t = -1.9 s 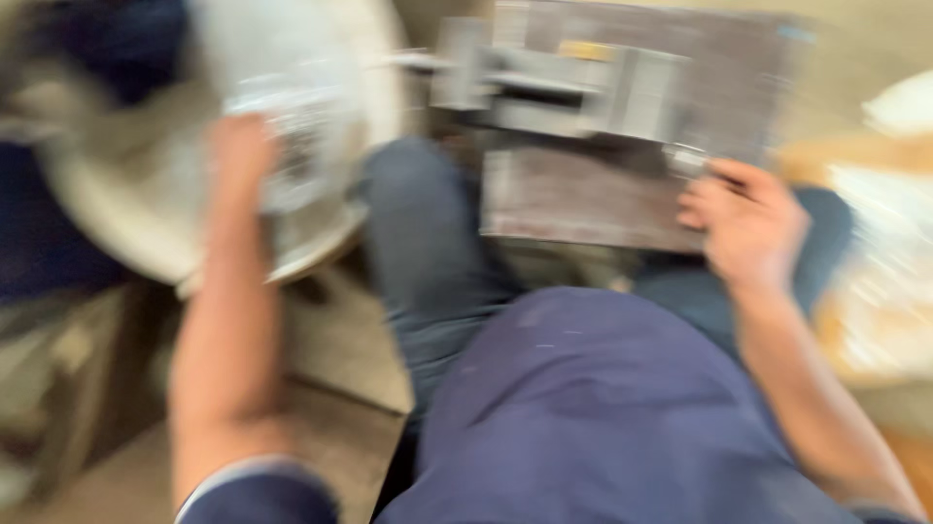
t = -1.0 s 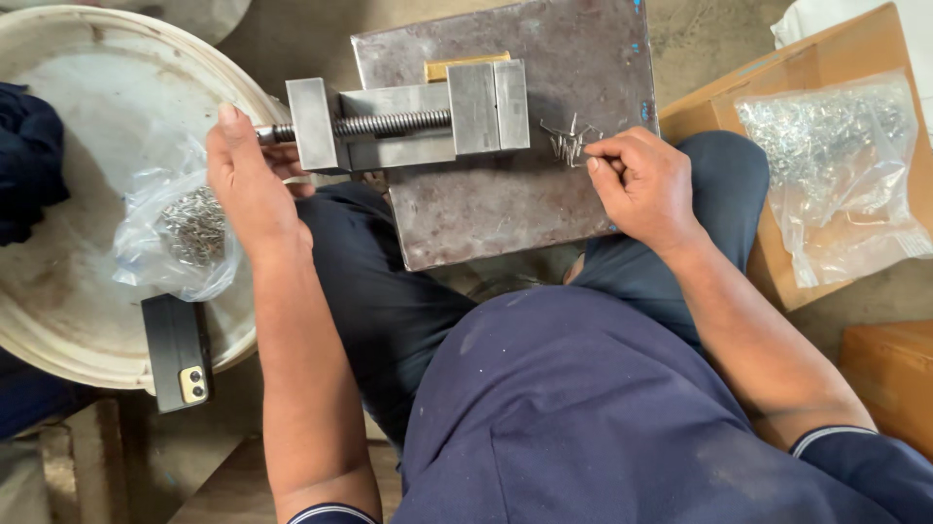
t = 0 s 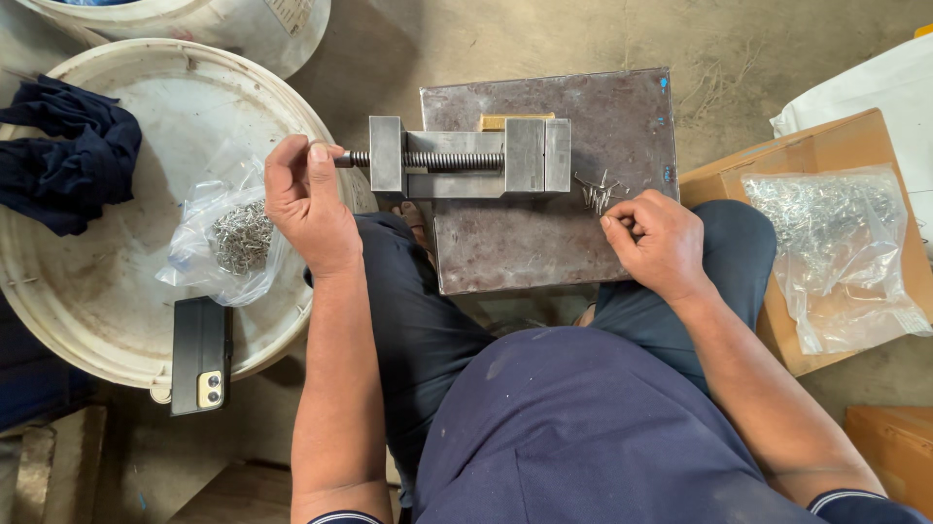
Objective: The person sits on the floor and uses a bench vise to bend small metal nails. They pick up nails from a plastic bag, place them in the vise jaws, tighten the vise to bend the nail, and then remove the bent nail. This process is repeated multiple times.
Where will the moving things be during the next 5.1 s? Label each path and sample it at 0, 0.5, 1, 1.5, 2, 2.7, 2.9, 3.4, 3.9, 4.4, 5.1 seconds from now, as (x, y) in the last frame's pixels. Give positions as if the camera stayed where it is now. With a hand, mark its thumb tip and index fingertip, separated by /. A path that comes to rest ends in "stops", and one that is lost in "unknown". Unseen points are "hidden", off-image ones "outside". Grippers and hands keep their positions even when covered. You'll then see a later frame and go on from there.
small metal nail: hidden hidden (587, 227) (570, 228) (568, 238) (552, 156) (560, 152) stops
small metal nail: hidden hidden hidden hidden hidden hidden hidden hidden (571, 214) (572, 220) (559, 146)
left hand: (320, 150)/(307, 137) (330, 177)/(305, 153) (544, 235)/(554, 225) (556, 239)/(566, 245) (557, 242)/(554, 257) (547, 230)/(551, 225) (547, 227)/(550, 223) (543, 225)/(550, 221) (566, 235)/(574, 225) (563, 236)/(570, 238) (558, 235)/(567, 223)
right hand: (606, 219)/(612, 218) (611, 217)/(619, 216) (604, 224)/(601, 231) (582, 222)/(577, 227) (576, 235)/(574, 229) (556, 154)/(558, 146) (580, 142)/(577, 134) (595, 174)/(596, 166) (577, 200)/(585, 196) (580, 211)/(581, 206) (569, 146)/(570, 138)

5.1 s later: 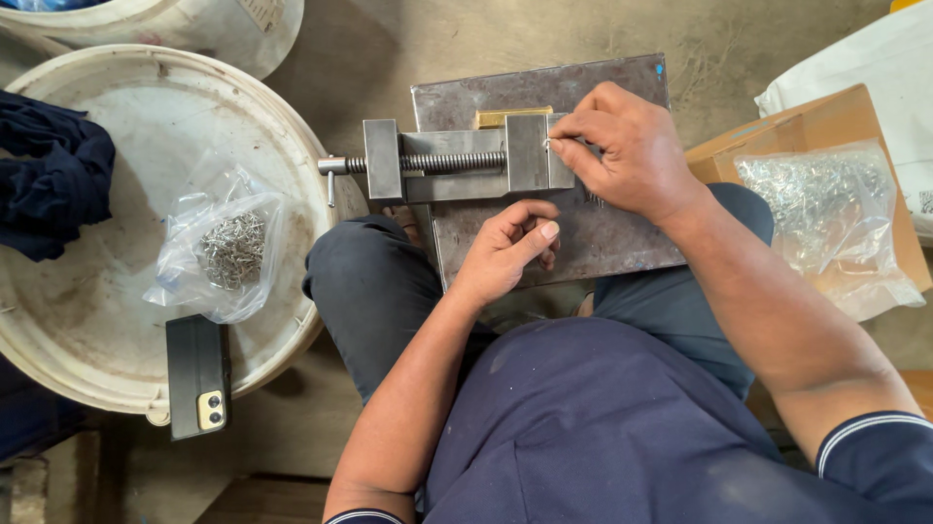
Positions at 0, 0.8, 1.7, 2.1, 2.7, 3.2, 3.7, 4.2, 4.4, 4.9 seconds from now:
small metal nail: hidden (636, 178) (570, 243) (568, 225) (556, 150) stops
small metal nail: hidden hidden hidden hidden hidden hidden hidden hidden (595, 189) (574, 228)
left hand: (550, 230)/(558, 217) (553, 226)/(560, 215) (566, 233)/(572, 250) (542, 221)/(558, 234) (557, 227)/(561, 228) (551, 227)/(556, 223) (551, 227)/(556, 222) (555, 231)/(560, 224) (565, 232)/(566, 224) (572, 237)/(576, 243)
right hand: (558, 141)/(559, 133) (646, 178)/(647, 167) (588, 247)/(591, 236) (575, 218)/(579, 214) (566, 150)/(567, 141) (634, 189)/(634, 177) (607, 202)/(607, 189) (600, 185)/(595, 179) (594, 190)/(597, 185) (584, 226)/(582, 217)

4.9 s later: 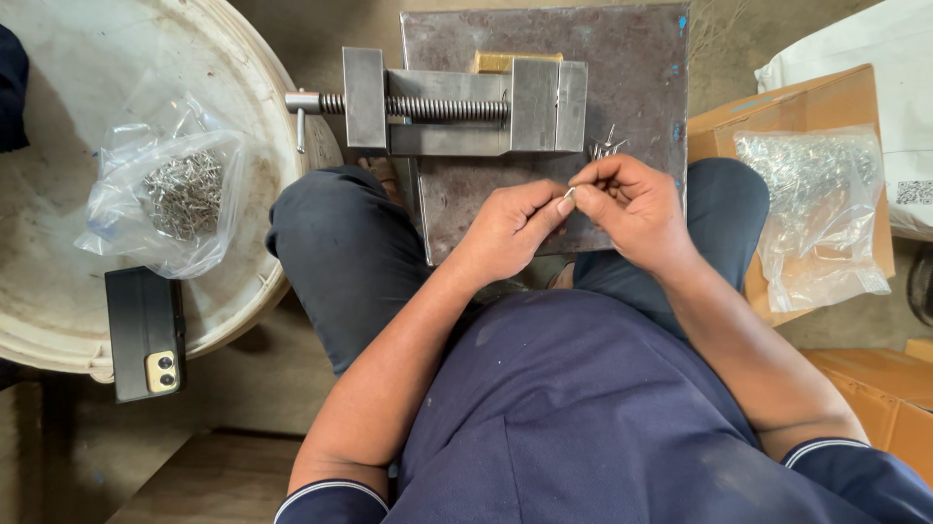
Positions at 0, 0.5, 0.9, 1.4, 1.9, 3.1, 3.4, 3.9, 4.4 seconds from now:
small metal nail: (569, 194) (571, 98) (567, 96) (562, 95) (562, 95) hidden hidden hidden hidden
small metal nail: hidden hidden hidden hidden (601, 158) (571, 97) (571, 97) (572, 95) hidden
left hand: (568, 205)/(571, 211) (565, 201)/(572, 188) (568, 202)/(573, 190) (562, 201)/(568, 189) (565, 201)/(570, 189) (568, 204)/(568, 204) (571, 207)/(569, 205) (573, 206)/(571, 204) (562, 203)/(563, 197)
right hand: (581, 193)/(579, 183) (588, 100)/(594, 94) (583, 104)/(585, 93) (608, 171)/(611, 163) (603, 169)/(605, 164) (581, 96)/(585, 89) (582, 94)/(586, 90) (588, 101)/(587, 84) (630, 144)/(633, 134)

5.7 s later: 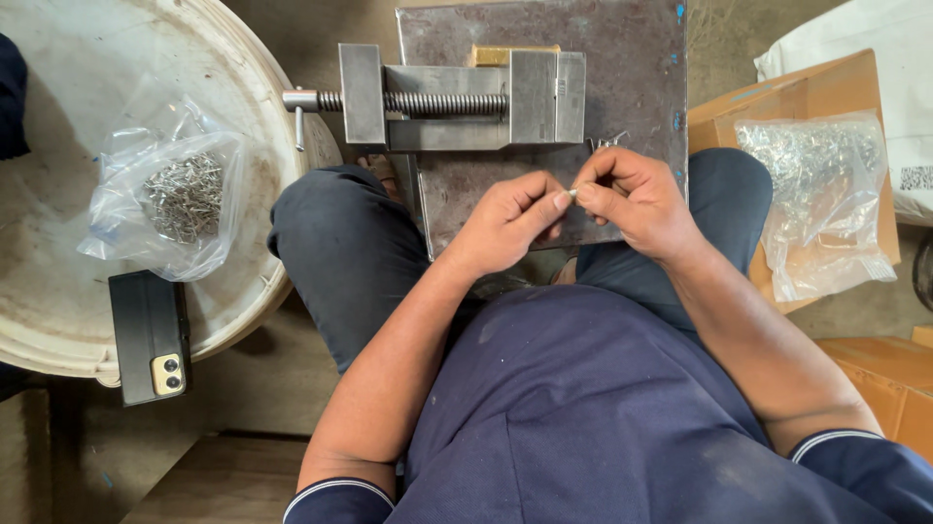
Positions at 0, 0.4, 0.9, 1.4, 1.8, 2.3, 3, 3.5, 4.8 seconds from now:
vise screw with T-handle: (299, 100) (299, 100) (299, 100) (299, 100) (299, 100) (299, 100) (302, 86) (310, 85) (293, 88)
small metal nail: (573, 192) (573, 185) (589, 94) (564, 81) (569, 79) hidden hidden hidden hidden
small metal nail: hidden (566, 189) (569, 191) (572, 192) (572, 190) (603, 181) stops
left hand: (564, 196)/(560, 216) (561, 194)/(568, 207) (559, 197)/(559, 214) (560, 197)/(562, 214) (556, 196)/(559, 212) (482, 175)/(471, 175) (305, 105)/(271, 75) (330, 100)/(313, 60) (293, 80)/(294, 64)
right hand: (584, 191)/(582, 191) (592, 178)/(586, 177) (606, 95)/(616, 95) (575, 75)/(586, 74) (607, 104)/(607, 94) (613, 184)/(614, 178) stops

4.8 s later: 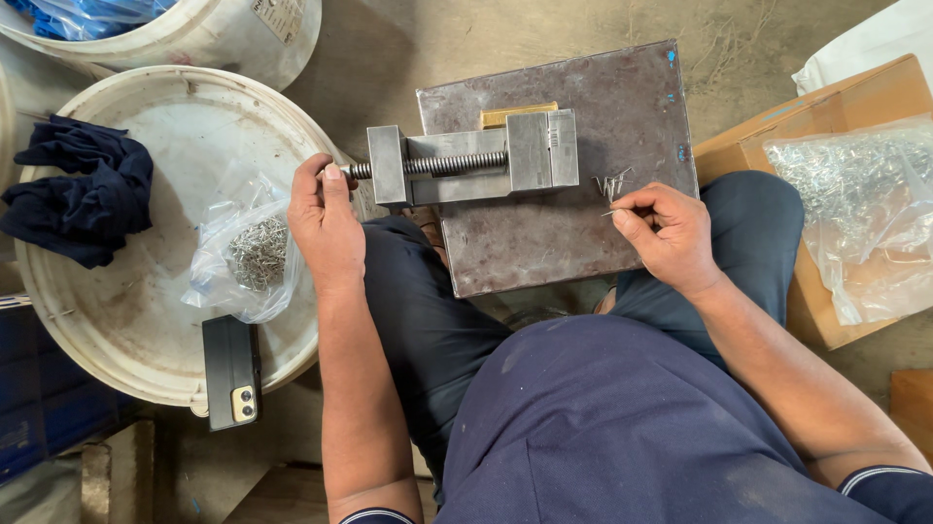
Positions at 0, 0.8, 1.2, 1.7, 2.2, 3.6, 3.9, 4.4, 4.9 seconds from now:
small metal nail: (608, 213) (608, 212) (608, 212) (607, 212) (587, 165) hidden hidden hidden hidden
small metal nail: hidden hidden hidden hidden hidden (601, 180) (589, 182) (571, 219) (575, 230)
left hand: (333, 168)/(335, 155) (336, 166)/(343, 155) (336, 164)/(344, 154) (335, 161)/(344, 154) (363, 202)/(352, 196) (574, 237)/(564, 227) (585, 234)/(575, 226) (576, 230)/(573, 243) (578, 243)/(566, 251)
right hand: (617, 215)/(619, 207) (617, 214)/(619, 207) (616, 213)/(618, 206) (618, 213)/(620, 206) (599, 166)/(600, 159) (603, 189)/(606, 175) (597, 186)/(600, 181) (584, 213)/(586, 208) (593, 227)/(592, 221)

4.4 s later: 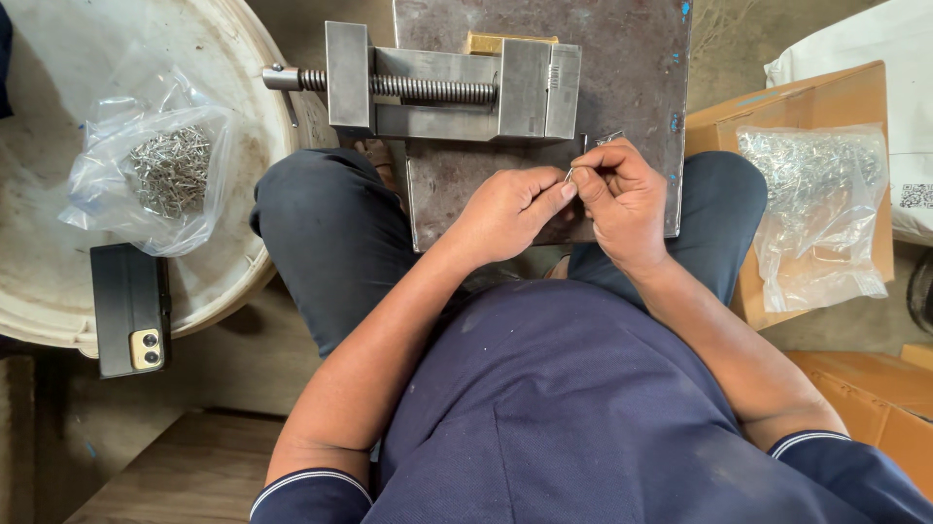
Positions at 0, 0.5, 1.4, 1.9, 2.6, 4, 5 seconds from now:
small metal nail: (569, 175) (573, 187) (563, 65) hidden hidden hidden hidden
small metal nail: hidden (568, 193) (568, 181) (570, 192) (569, 89) (567, 75) hidden
left hand: (573, 188)/(563, 203) (572, 203)/(554, 210) (566, 192)/(556, 214) (566, 195)/(556, 220) (578, 204)/(572, 207) (581, 213)/(575, 209) (570, 195)/(567, 192)
right hand: (579, 171)/(581, 166) (587, 188)/(587, 181) (596, 75)/(596, 66) (583, 193)/(581, 188) (578, 85)/(585, 79) (577, 73)/(583, 66) (610, 129)/(613, 118)

